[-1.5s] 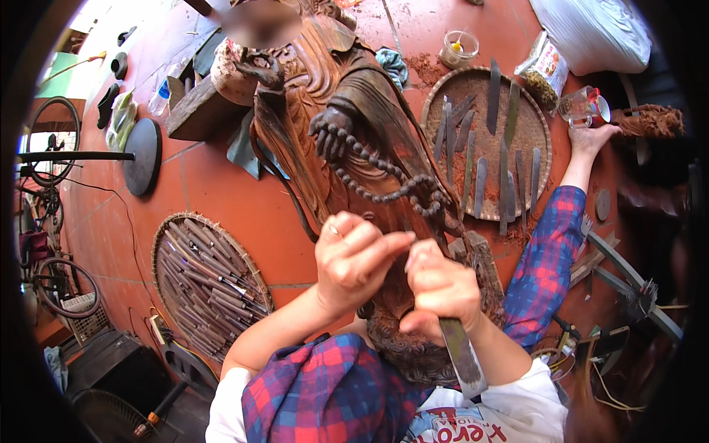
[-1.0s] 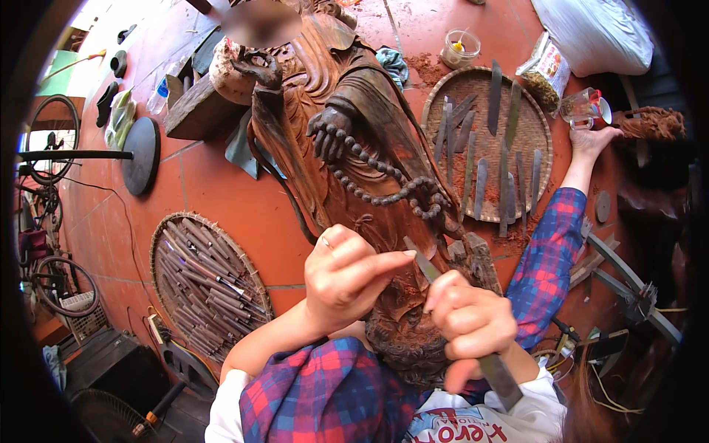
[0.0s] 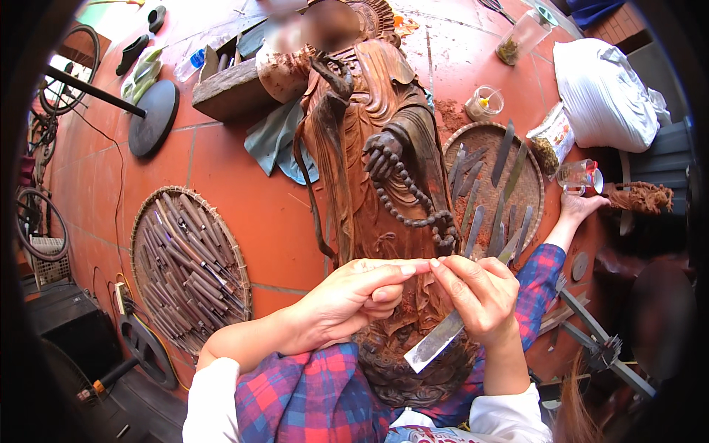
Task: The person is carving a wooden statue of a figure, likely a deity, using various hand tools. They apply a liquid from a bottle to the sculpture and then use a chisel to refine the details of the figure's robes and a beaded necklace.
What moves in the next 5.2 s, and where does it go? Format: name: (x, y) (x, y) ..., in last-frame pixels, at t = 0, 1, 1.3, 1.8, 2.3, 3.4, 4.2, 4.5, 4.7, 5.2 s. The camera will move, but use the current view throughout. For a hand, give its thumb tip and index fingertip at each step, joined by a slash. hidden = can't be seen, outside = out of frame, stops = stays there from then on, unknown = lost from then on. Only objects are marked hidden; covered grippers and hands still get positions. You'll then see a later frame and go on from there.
long flat steel scraper blade with pointed tip: (471, 307) (484, 316) (472, 315) (472, 312) (473, 315) (492, 309) (488, 314) (477, 318) stops
left hand: (409, 264)/(431, 265) (415, 276)/(435, 279) (415, 274)/(433, 280) (413, 277)/(431, 284) (418, 280)/(434, 287) (425, 288)/(437, 296) (424, 288)/(437, 294) (424, 288)/(436, 294) (424, 290)/(434, 297) (424, 291)/(433, 301)
right hand: (444, 286)/(437, 261) (448, 294)/(446, 274) (448, 296)/(439, 276) (446, 295)/(435, 273) (445, 299)/(439, 279) (451, 286)/(458, 276) (444, 296)/(450, 278) (442, 303)/(439, 284) (439, 306)/(439, 287) (444, 312)/(438, 286)

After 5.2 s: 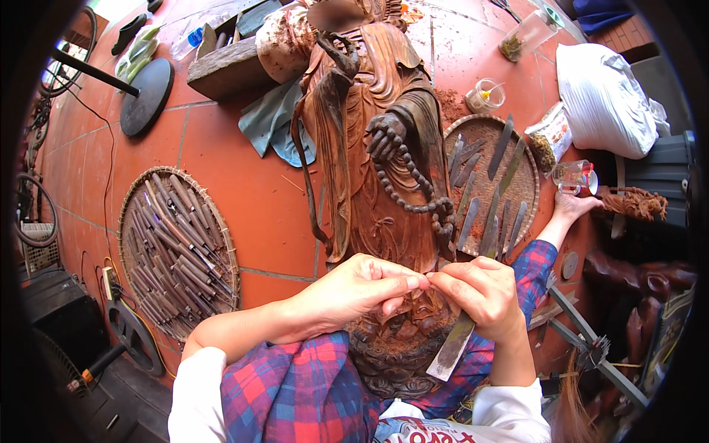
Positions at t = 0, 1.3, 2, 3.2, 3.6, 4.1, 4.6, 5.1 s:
long flat steel scraper blade with pointed tip: (472, 311) (473, 315) (472, 311) (485, 302) (487, 300) (492, 301) (491, 303) (528, 327)
left hand: (421, 280)/(428, 291) (419, 288)/(431, 301) (417, 285)/(430, 294) (386, 239)/(436, 287) (369, 223)/(445, 278) (354, 217)/(445, 276) (353, 216)/(442, 278) (402, 311)/(402, 297)
right hand: (439, 302)/(435, 276) (433, 302)/(430, 282) (432, 293)/(431, 282) (441, 284)/(440, 277) (443, 280)/(443, 267) (450, 282)/(447, 266) (449, 281)/(447, 268) (538, 359)/(494, 330)

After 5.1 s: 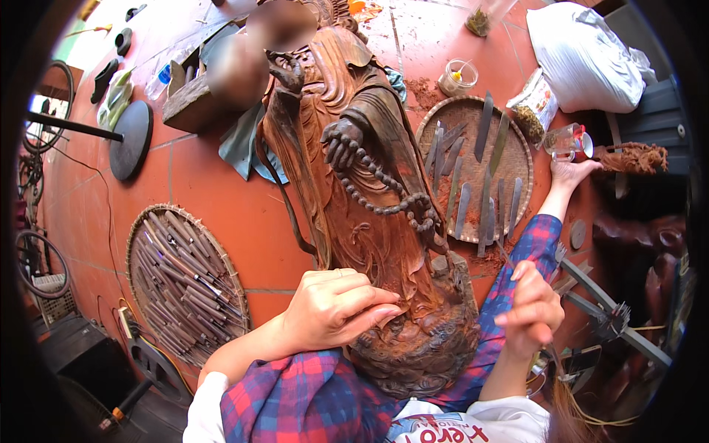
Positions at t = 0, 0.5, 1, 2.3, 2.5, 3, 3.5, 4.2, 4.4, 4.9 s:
long flat steel scraper blade with pointed tip: (530, 316) (422, 347) (431, 306) (429, 308) (430, 303) (432, 325) (420, 323) (408, 358) (401, 361) (442, 363)
left hand: (395, 314)/(392, 300) (390, 305)/(404, 284) (391, 260)/(398, 245) (389, 251)/(396, 239) (387, 247)/(393, 235) (391, 269)/(399, 258) (387, 264)/(395, 251) (385, 320)/(404, 303) (378, 327)/(400, 311) (374, 327)/(384, 318)
right hand: (542, 350)/(495, 323) (389, 406)/(407, 375) (396, 365)/(415, 324) (379, 350)/(413, 318) (377, 344)/(414, 314) (380, 358)/(415, 332) (365, 352)/(402, 329) (364, 395)/(396, 377) (364, 394)/(388, 379) (397, 382)/(431, 375)

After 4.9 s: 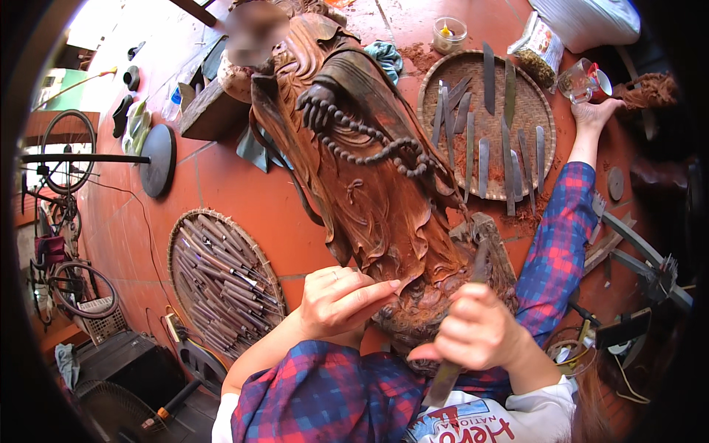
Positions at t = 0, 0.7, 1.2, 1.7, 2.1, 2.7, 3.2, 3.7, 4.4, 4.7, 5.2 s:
long flat steel scraper blade with pointed tip: (460, 330) (525, 266) (507, 168) (494, 167) stops
short steel scraper blade with curved tip: (516, 176) (516, 176) (517, 177) (518, 179) (530, 167) (478, 291) (428, 291) (418, 279) (412, 272) (414, 269) (418, 270)
left hand: (391, 296)/(396, 283) (379, 271)/(382, 263) (372, 270)/(376, 263) (363, 273)/(375, 265) (371, 271)/(381, 260) (406, 301)/(414, 283) (384, 308)/(411, 262) (404, 262)/(401, 249) (400, 255)/(396, 239) (399, 253)/(398, 231) (399, 253)/(398, 231)
right hand: (417, 356)/(453, 347) (490, 247)/(517, 248) (507, 161)/(502, 160) (519, 171)/(523, 171) (524, 163)/(530, 173) (465, 304)/(448, 282) (409, 314)/(414, 288) (388, 361)/(409, 329) (385, 341)/(407, 314) (381, 339)/(406, 312) (374, 347)/(412, 314)

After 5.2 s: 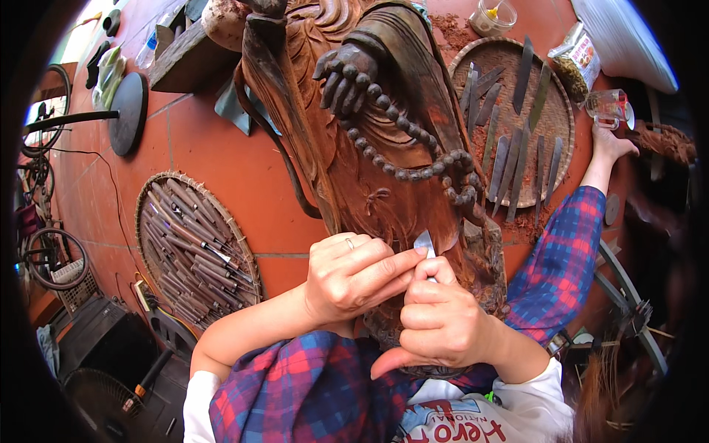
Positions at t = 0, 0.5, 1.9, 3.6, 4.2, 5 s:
short steel scraper blade with curved tip: (430, 290) (423, 301) (425, 304) (422, 300) (417, 286) (417, 294)
left hand: (412, 270)/(417, 248) (402, 278)/(419, 253) (407, 271)/(415, 256) (393, 290)/(419, 256) stops
right hand: (379, 376)/(423, 347) (371, 383)/(400, 354) (365, 371)/(402, 348) (372, 357)/(399, 338) (371, 353)/(401, 335) (364, 349)/(397, 336)

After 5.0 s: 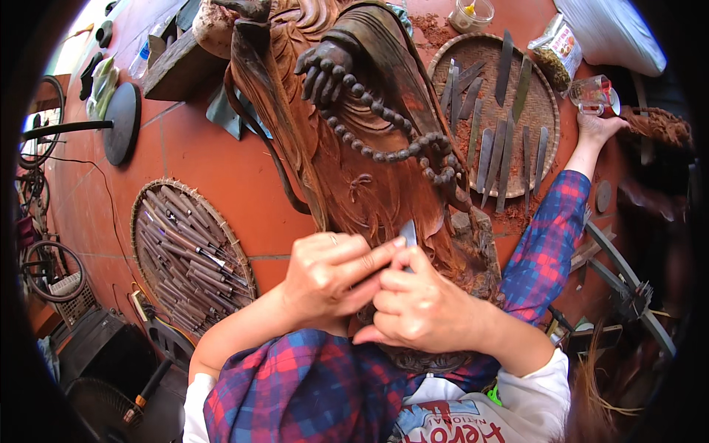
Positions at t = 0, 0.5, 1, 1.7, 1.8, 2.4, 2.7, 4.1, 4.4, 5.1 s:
short steel scraper blade with curved tip: (409, 281) (403, 273) (414, 297) (413, 300) (408, 287) (407, 340) (425, 368) (514, 169) stops
left hand: (381, 276)/(398, 242) (376, 263)/(397, 229) (385, 281)/(403, 252) (388, 276)/(406, 249) (384, 274)/(402, 245) (381, 306)/(396, 299) (386, 325)/(403, 318) (336, 264)/(335, 264) (322, 264)/(322, 262) (311, 262)/(326, 252)
right hand: (359, 341)/(391, 325) (341, 340)/(377, 321) (352, 356)/(387, 337) (349, 359)/(389, 341) (342, 345)/(380, 329) (354, 386)/(355, 373) (408, 362)/(393, 353) (495, 156)/(502, 157) (486, 143)/(492, 146) (521, 152)/(528, 159)

